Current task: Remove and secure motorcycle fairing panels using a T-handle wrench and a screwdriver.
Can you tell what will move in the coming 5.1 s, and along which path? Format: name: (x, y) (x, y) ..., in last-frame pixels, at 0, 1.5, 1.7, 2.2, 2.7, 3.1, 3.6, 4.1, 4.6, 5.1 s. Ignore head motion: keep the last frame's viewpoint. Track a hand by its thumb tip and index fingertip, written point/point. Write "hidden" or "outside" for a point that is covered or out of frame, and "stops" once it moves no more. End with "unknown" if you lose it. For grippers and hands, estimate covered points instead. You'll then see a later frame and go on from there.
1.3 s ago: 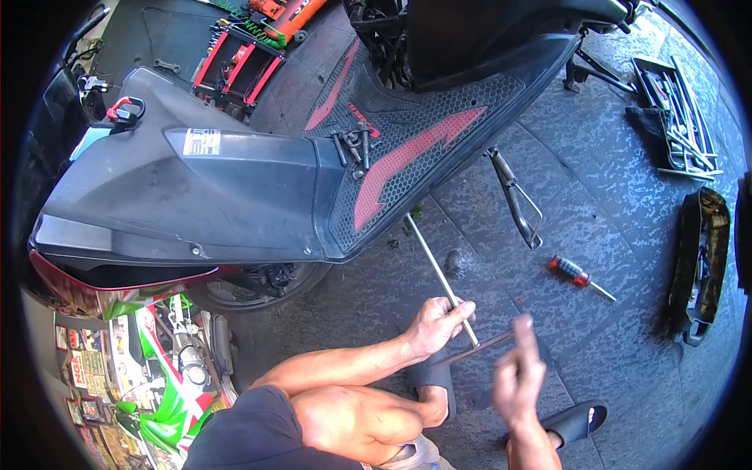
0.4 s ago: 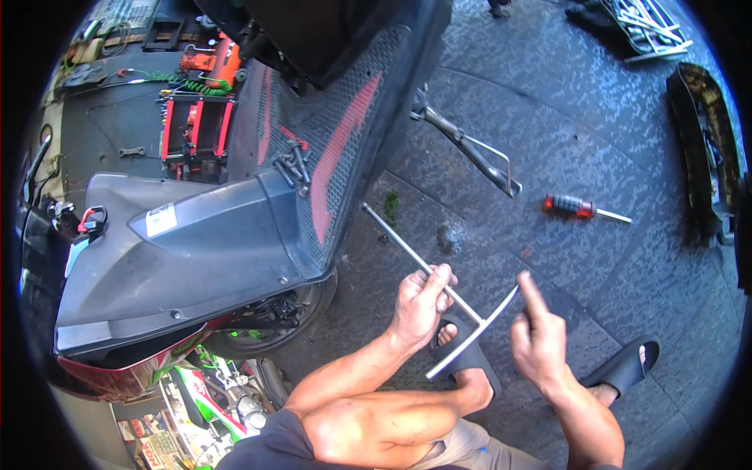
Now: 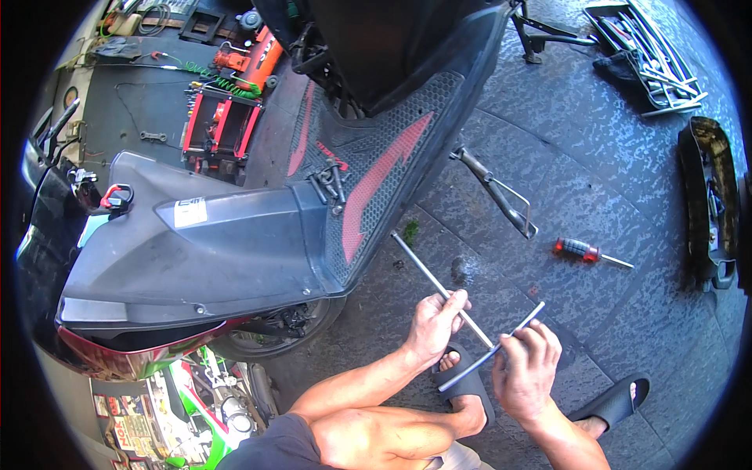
steel T-handle wrench: (449, 298) (564, 204) (539, 191) (549, 193) (542, 189) (547, 189) (540, 187) stops
left hand: (461, 293)/(467, 306) (573, 207)/(586, 221) (541, 189)/(554, 197) (561, 195)/(583, 208) (559, 192)/(569, 209) (558, 188)/(568, 206) (549, 184)/(559, 201) (549, 180)/(559, 198) (544, 179)/(553, 196) (547, 176)/(552, 193)
right hand: (503, 360)/(507, 334) (593, 250)/(597, 249) (566, 228)/(572, 228) (572, 199)/(563, 214) (582, 282)/(559, 258) (611, 240)/(601, 203) (578, 247)/(590, 209) (585, 245)/(598, 213) (594, 199)/(578, 239) (592, 204)/(584, 237)

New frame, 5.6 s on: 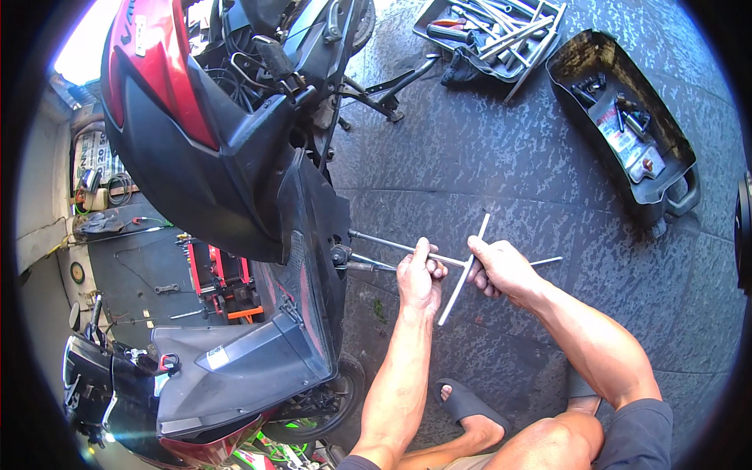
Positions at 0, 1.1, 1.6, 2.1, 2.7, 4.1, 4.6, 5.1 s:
steel T-handle wrench: (417, 251) (413, 247) (421, 249) (418, 251) (408, 248) (532, 57) hidden hidden
left hand: (422, 238)/(432, 247) (348, 226)/(324, 186) (409, 233)/(392, 244) (410, 236)/(426, 246) (400, 240)/(420, 245) (422, 405)/(422, 406) (303, 336)/(300, 331) (309, 309)/(308, 309)
right hand: (473, 242)/(474, 275) (453, 260)/(458, 256) (447, 240)/(448, 267) (480, 257)/(469, 225) (440, 263)/(442, 245) (553, 79)/(559, 79) (530, 238)/(508, 208) (534, 264)/(529, 245)

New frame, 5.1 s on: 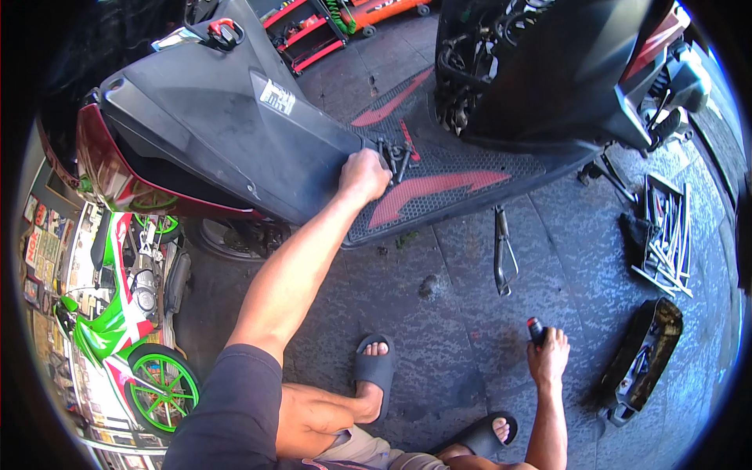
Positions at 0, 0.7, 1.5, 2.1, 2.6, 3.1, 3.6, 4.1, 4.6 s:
red and black screwdriver: (541, 340) (545, 349) (504, 325) (446, 331) (408, 322) (387, 304) stops
small dark screw: hidden hidden (406, 283) (366, 303) (365, 278) (353, 259) stops
left hand: (387, 172)/(382, 170) (389, 209)/(386, 199) (399, 287)/(408, 280) (357, 296)/(367, 297) (365, 275)/(368, 276) (353, 253)/(356, 255) stops
right hand: (533, 345)/(545, 334) (550, 344)/(568, 328) (528, 351)/(560, 312) (452, 348)/(469, 333) (425, 332)/(421, 330) (401, 315)/(400, 312) stops

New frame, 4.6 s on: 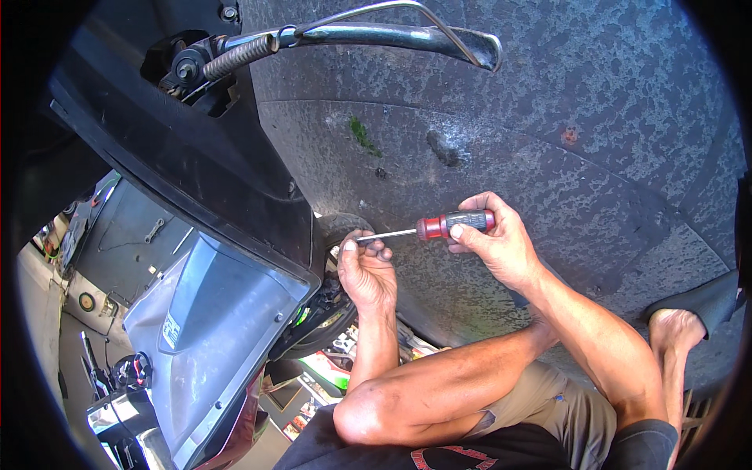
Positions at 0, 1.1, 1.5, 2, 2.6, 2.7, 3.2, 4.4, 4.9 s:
red and black screwdriver: (432, 228) (401, 230) (399, 230) (393, 223) stops
small dark screw: (355, 240) (320, 241) (319, 240) (317, 242) (317, 241) (315, 242) (315, 242) hidden hidden
left hand: (346, 242)/(354, 233) (317, 244)/(320, 230) (314, 243)/(318, 230) (313, 245)/(317, 228) (318, 242)/(320, 226) (318, 243)/(320, 226) (320, 242)/(324, 223) (337, 227)/(352, 217) (331, 228)/(346, 219)
right hand: (454, 226)/(461, 208) (423, 226)/(429, 211) (421, 228)/(427, 212) (410, 208)/(415, 208) (413, 208)/(412, 200) (413, 212)/(414, 205) (421, 200)/(416, 197) (429, 190)/(415, 201) (425, 205)/(417, 208)

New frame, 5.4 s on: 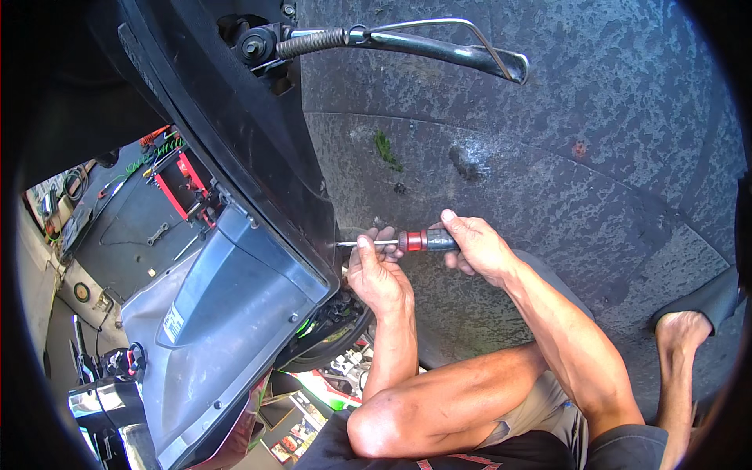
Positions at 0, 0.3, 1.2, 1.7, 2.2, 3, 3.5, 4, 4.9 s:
red and black screwdriver: (411, 241) (410, 242) (414, 236) (428, 225) (451, 207) (629, 195) (571, 152) hidden hidden
left hand: (357, 237)/(372, 229) (353, 237)/(365, 231) (356, 239)/(366, 229) (382, 244)/(389, 233) (424, 288)/(437, 285) (253, 212)/(249, 204) (244, 228)/(245, 225) unknown
right hand: (436, 232)/(433, 224) (440, 224)/(431, 227) (441, 223)/(436, 211) (447, 230)/(443, 200) (472, 192)/(464, 205) (692, 238)/(685, 143) (649, 138)/(592, 104) unknown

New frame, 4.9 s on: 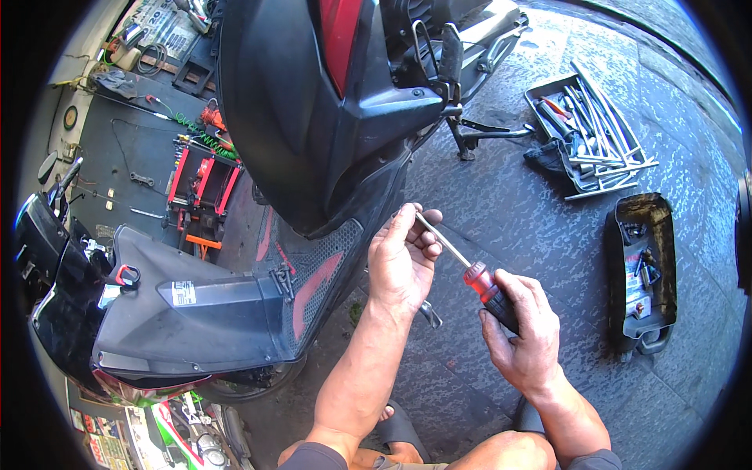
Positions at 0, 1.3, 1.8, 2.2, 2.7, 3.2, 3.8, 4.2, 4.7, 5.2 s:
red and black screwdriver: (479, 280) (504, 354) (428, 323) (438, 313) (448, 301) (466, 301) (432, 176) (439, 181) (436, 198) (413, 163)
small dark screw: hidden hidden (335, 261) (354, 250) (385, 230) hidden hidden hidden hidden hidden
left hand: (401, 206)/(416, 206) (297, 278)/(293, 272) (323, 257)/(332, 253) (348, 248)/(359, 247) (376, 223)/(384, 225) (365, 222)/(364, 220) (375, 189)/(368, 188) (382, 201)/(385, 200) (399, 188)/(422, 186) (370, 193)/(402, 179)
right hand: (489, 316)/(502, 272) (512, 375)/(512, 353) (446, 353)/(447, 313) (452, 344)/(456, 304) (454, 333)/(463, 290) (455, 315)/(464, 299) (409, 175)/(407, 169) (410, 180)/(415, 176) (422, 202)/(425, 190) (397, 167)/(403, 156)

